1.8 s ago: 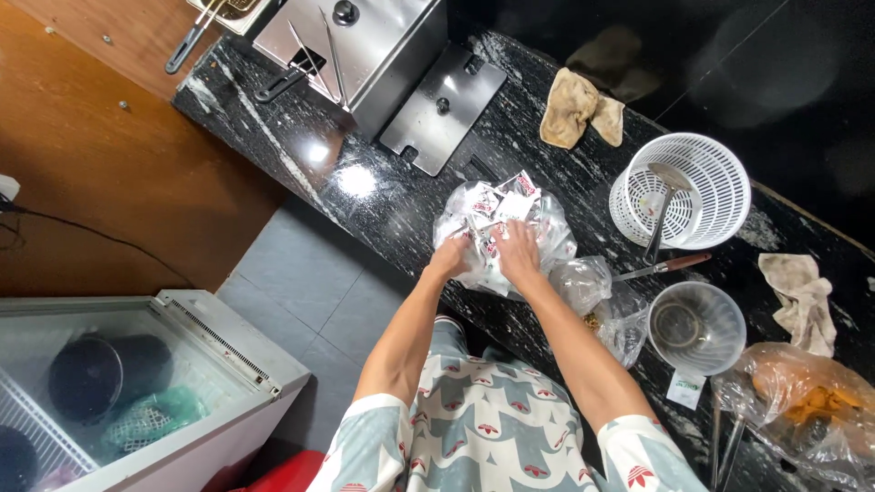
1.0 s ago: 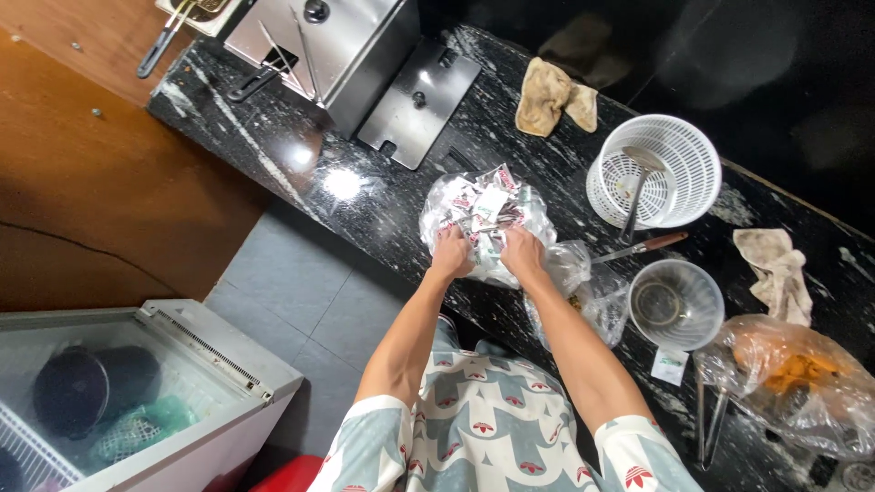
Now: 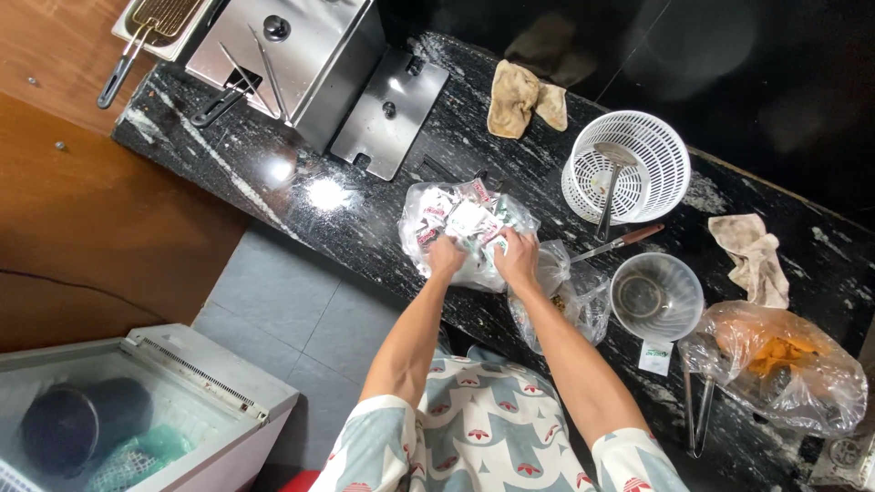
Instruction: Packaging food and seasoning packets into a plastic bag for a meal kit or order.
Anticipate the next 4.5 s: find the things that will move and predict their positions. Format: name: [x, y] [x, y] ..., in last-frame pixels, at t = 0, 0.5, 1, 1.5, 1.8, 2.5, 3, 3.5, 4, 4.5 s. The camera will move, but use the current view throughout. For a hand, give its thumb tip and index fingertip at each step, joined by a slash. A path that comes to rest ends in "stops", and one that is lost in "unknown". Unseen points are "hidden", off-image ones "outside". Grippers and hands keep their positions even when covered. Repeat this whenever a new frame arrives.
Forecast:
white and green seasoning packet: hidden hidden [432, 241] [422, 234] [435, 244] [423, 271] [427, 260] [459, 305] [493, 352] [528, 402]
white and green seasoning packet: hidden hidden hidden [462, 217] [460, 238] [430, 255] [435, 237] hidden hidden hidden
small clear plastic bag: hidden hidden hidden hidden hidden [489, 251] [486, 262] [496, 281] [531, 290] [542, 298]
left hand: [468, 253]/[458, 243] [445, 247]/[434, 226] [440, 250]/[432, 238] [440, 235]/[432, 224] [447, 236]/[448, 230] [434, 254]/[424, 249] [439, 238]/[425, 221] [486, 282]/[498, 270] [530, 300]/[525, 296] [534, 301]/[534, 301]
right hand: [494, 246]/[499, 236] [472, 234]/[479, 234] [456, 235]/[456, 227] [467, 219]/[472, 217] [468, 244]/[470, 237] [495, 231]/[496, 229] [489, 249]/[494, 246] [499, 294]/[497, 287] [536, 305]/[540, 299] [554, 290]/[555, 292]

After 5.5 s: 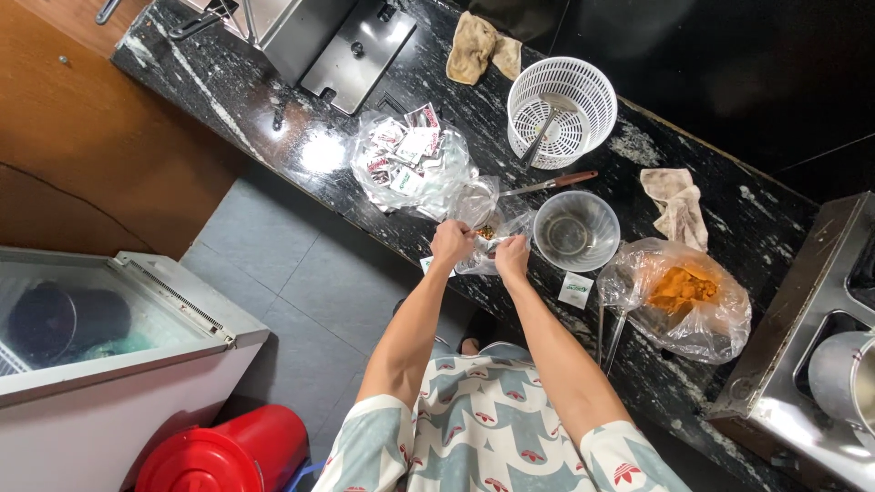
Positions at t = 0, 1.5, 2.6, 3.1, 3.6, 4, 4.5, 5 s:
left hand: [474, 233]/[470, 231] [480, 235]/[469, 236] [493, 241]/[481, 243] [476, 243]/[476, 230] [478, 239]/[474, 237] [482, 240]/[477, 238] [490, 238]/[484, 229] [489, 230]/[485, 225]
right hand: [511, 234]/[514, 237] [492, 247]/[500, 244] [493, 251]/[495, 250] [504, 243]/[503, 236] [508, 234]/[510, 232] [509, 231]/[508, 227] stops

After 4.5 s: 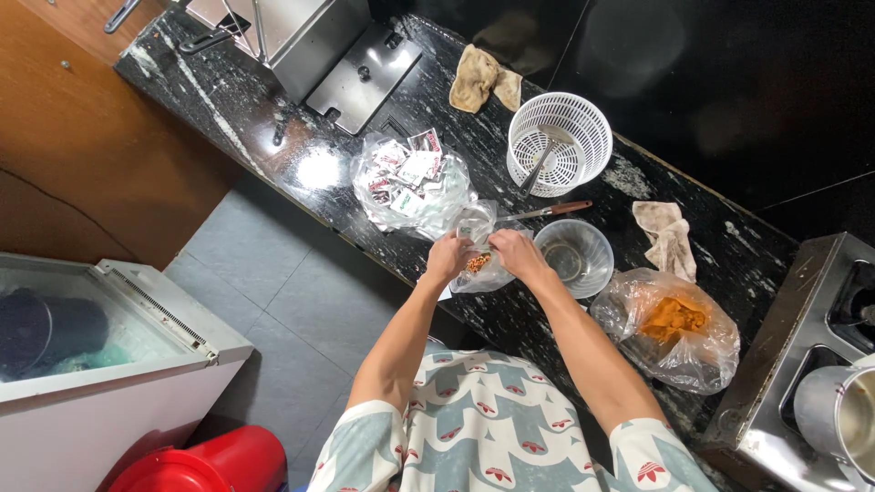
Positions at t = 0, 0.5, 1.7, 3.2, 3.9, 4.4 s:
right hand: [495, 246]/[491, 240] [489, 249]/[492, 242] [493, 246]/[492, 240] [486, 249]/[488, 248] [483, 253]/[493, 255] [491, 256]/[497, 258]

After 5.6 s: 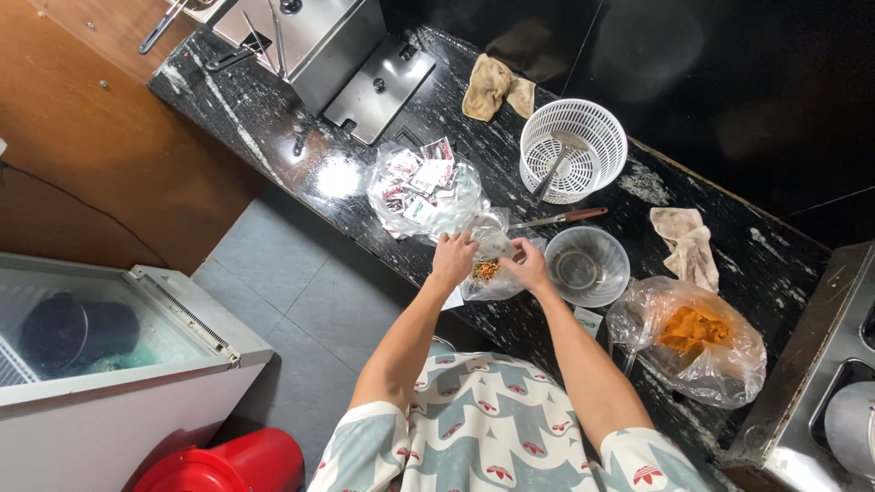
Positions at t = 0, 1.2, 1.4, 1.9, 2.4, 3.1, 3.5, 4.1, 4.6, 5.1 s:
white and green seasoning packet: [453, 298] [453, 298] [453, 298] [453, 298] [451, 289] [449, 276] [495, 274] [489, 295] hidden hidden
white and green seasoning packet: [492, 249] [494, 255] [493, 249] [451, 206] [423, 213] [407, 256] [475, 257] [474, 274] hidden hidden
small clear plastic bag: [492, 254] [493, 258] [493, 253] [447, 217] [430, 223] [416, 264] [489, 277] [518, 285] [517, 260] [503, 242]
left hand: [469, 254]/[472, 249] [476, 254]/[476, 253] [475, 249]/[473, 248] [427, 230]/[421, 223] [425, 226]/[422, 214] [419, 264]/[417, 255] [485, 269]/[481, 265] [481, 278]/[482, 277] [510, 253]/[504, 243] [499, 238]/[494, 236]
right hand: [499, 259]/[507, 249] [507, 252]/[513, 248] [513, 246]/[517, 242] [467, 217]/[469, 207] [447, 290]/[439, 275] [455, 281]/[456, 280] [498, 289]/[502, 287] [544, 270]/[545, 272] [521, 265]/[517, 259] [508, 233]/[509, 229]

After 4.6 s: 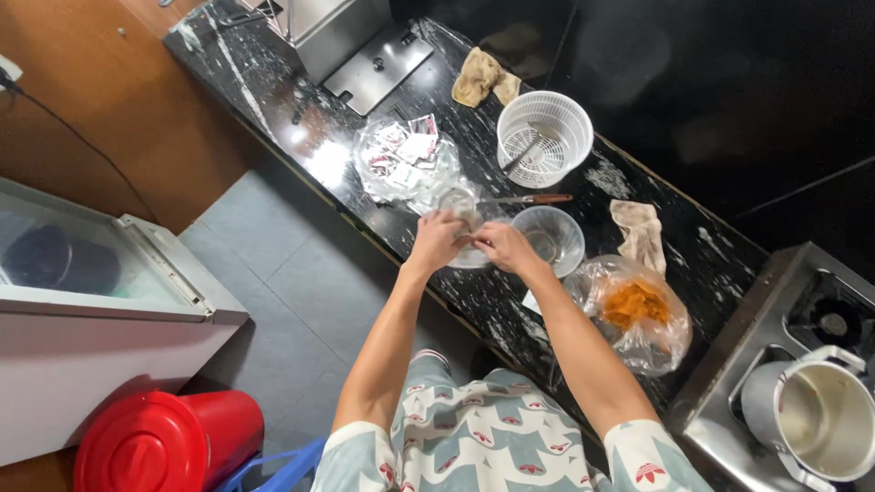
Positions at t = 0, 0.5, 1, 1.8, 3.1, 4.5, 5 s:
white and green seasoning packet: hidden hidden hidden [448, 232] [437, 255] [445, 243] [441, 240]
small clear plastic bag: [472, 243] [461, 226] [456, 220] [452, 242] [446, 253] [448, 249] [444, 244]
left hand: [465, 235]/[461, 225] [459, 223]/[454, 220] [453, 222]/[453, 220] [439, 220]/[436, 220] [442, 238]/[438, 241] [443, 239]/[446, 241] [445, 215]/[446, 201]
right hand: [474, 249]/[472, 243] [465, 216]/[468, 214] [460, 217]/[462, 214] [471, 227]/[472, 234] [462, 241]/[457, 222] [466, 233]/[459, 225] [462, 230]/[459, 219]

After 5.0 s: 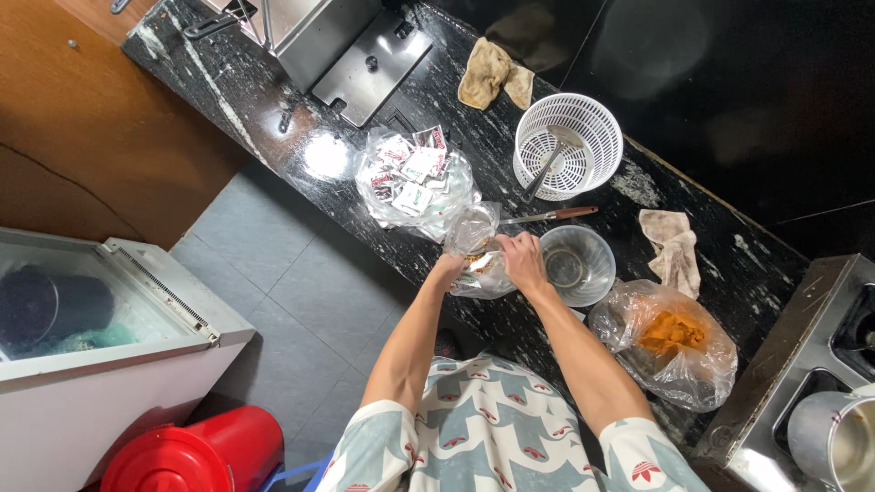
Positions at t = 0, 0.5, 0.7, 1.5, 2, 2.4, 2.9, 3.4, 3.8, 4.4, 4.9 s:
white and green seasoning packet: [483, 261] [478, 252] [482, 252] [490, 253] [489, 251] [490, 253] [490, 251] [495, 247] [484, 250] [473, 258] [484, 253]
white and green seasoning packet: [477, 264] [473, 256] [476, 256] [482, 255] [481, 253] [481, 254] [482, 250] [486, 247] [476, 250] [468, 260] [479, 257]
small clear plastic bag: [481, 268] [478, 259] [482, 257] [486, 257] [484, 256] [486, 257] [485, 254] [488, 251] [482, 252] [472, 259] [484, 255]
left hand: [481, 237]/[479, 219] [482, 241]/[478, 220] [475, 245]/[467, 232] [470, 264]/[463, 265] [466, 264]/[462, 265] [467, 260]/[464, 260] [466, 258]/[462, 257] [467, 254]/[463, 249] [464, 263]/[462, 258] [473, 269]/[461, 254] [469, 257]/[467, 256]

